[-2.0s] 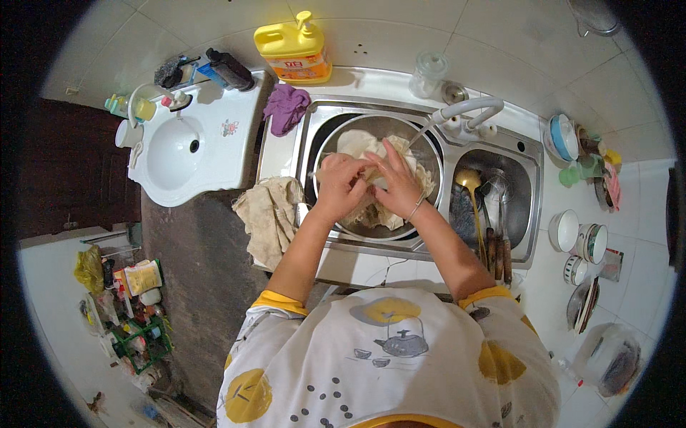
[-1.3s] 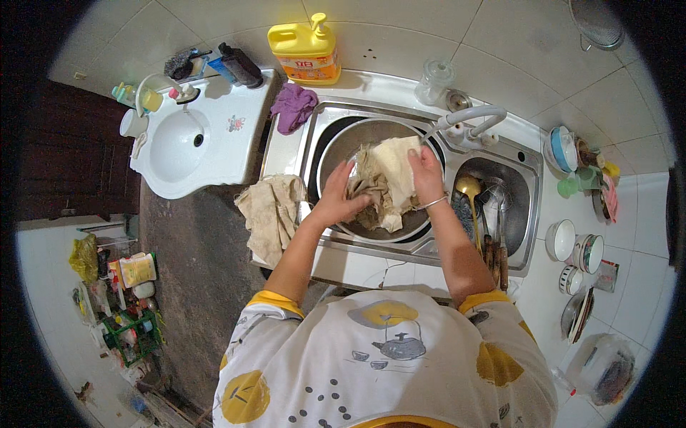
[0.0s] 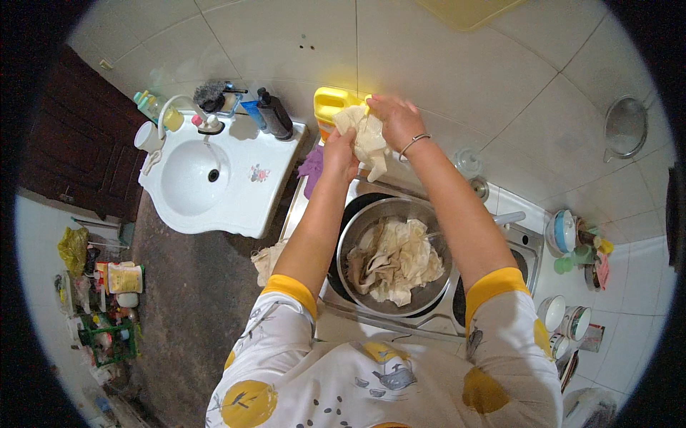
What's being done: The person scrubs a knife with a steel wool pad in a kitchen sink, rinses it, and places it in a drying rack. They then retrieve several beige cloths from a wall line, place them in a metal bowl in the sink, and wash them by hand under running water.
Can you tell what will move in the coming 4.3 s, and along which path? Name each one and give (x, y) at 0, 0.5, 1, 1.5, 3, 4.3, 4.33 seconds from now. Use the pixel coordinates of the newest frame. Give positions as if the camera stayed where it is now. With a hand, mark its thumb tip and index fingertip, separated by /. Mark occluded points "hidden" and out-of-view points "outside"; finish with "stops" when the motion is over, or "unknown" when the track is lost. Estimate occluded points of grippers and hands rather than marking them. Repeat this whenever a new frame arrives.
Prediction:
cream cloth: (364, 137) (361, 177) (382, 254) (356, 244) (346, 230) stops
bunch of beige cloths: (394, 260) (394, 260) (406, 252) (393, 263) (388, 269) (381, 258) (381, 257)
left hand: (352, 126)/(354, 117) (345, 173)/(352, 163) (371, 249)/(375, 242) (344, 245)/(347, 235) (326, 228)/(335, 221) stops
right hand: (387, 118)/(370, 102) (403, 206)/(391, 191) (412, 262)/(426, 236) (405, 270)/(410, 264) (415, 254)/(409, 256) (390, 259)/(396, 241) (389, 257)/(395, 240)

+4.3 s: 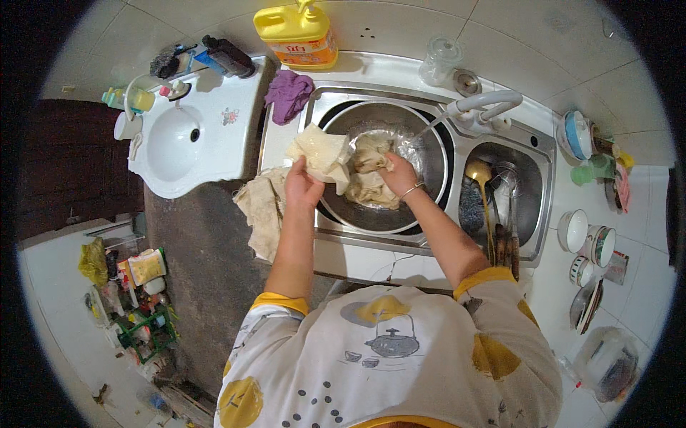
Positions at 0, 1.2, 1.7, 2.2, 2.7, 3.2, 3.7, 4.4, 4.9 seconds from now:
cream cloth: (322, 154) (314, 157) (326, 155) (321, 159) (315, 162) (309, 165) (313, 161) (323, 160) (389, 150)
bunch of beige cloths: (372, 173) (389, 174) (385, 179) (385, 174) (370, 170) (379, 178) (382, 170) (380, 177) (364, 161)
right hand: (380, 172)/(385, 152) (406, 162)/(416, 141) (406, 182)/(400, 173) (390, 174)/(400, 149) (401, 169)/(403, 155) (383, 169)/(386, 156) (393, 168)/(401, 146) (405, 165)/(401, 148) (421, 146)/(398, 149)

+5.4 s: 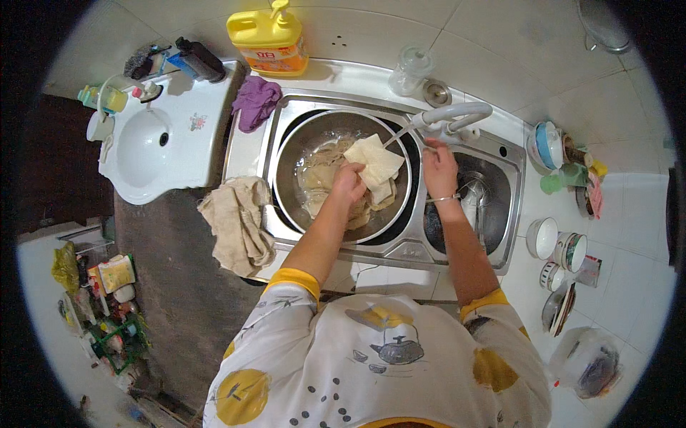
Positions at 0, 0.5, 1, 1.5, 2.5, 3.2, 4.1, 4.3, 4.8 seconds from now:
cream cloth: (374, 163) (372, 162) (372, 161) (354, 159) (338, 159) (361, 184) (332, 180) (357, 169) (337, 170)
left hand: (363, 163)/(365, 153) (361, 157)/(361, 145) (366, 157)/(364, 145) (349, 166)/(345, 147) (329, 147)/(337, 149) (353, 191)/(346, 186) (338, 159)/(343, 159) (344, 166)/(344, 167) (331, 153)/(340, 157)
right hand: (427, 151)/(429, 140) (430, 130)/(426, 116) (430, 131)/(435, 113) (365, 173)/(372, 162) (348, 172)/(346, 169) (367, 177)/(375, 174) (338, 173)/(340, 172) (367, 158)/(371, 160) (338, 180)/(339, 162)

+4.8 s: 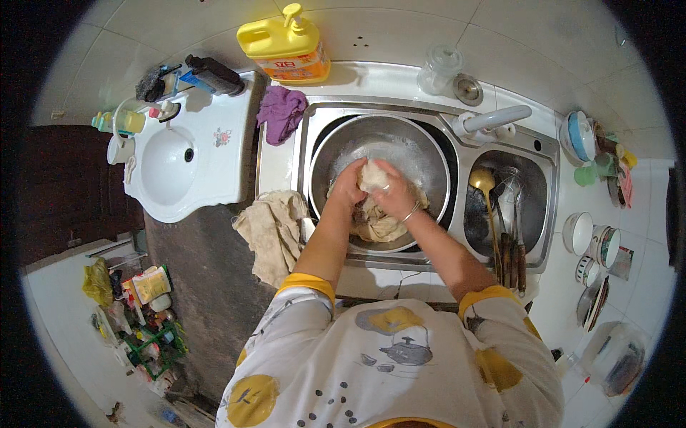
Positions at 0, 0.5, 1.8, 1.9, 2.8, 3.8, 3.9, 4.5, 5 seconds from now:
cream cloth: (372, 177) (377, 177) (385, 183) (365, 163) (363, 161) (373, 169) (373, 170) (376, 166) (360, 161)
left hand: (364, 159)/(374, 162) (362, 155)/(376, 167) (366, 149)/(386, 157) (353, 149)/(369, 161) (363, 153)/(371, 151) (343, 144)/(344, 152) (333, 142)/(335, 150) (359, 173)/(356, 174) (365, 151)/(375, 151)
right hand: (374, 188)/(375, 169) (363, 185)/(366, 173) (381, 154)/(386, 151) (365, 170)/(370, 166) (353, 179)/(358, 171) (392, 181)/(387, 179) (404, 180)/(400, 176) (392, 175)/(397, 169) (351, 174)/(356, 169)

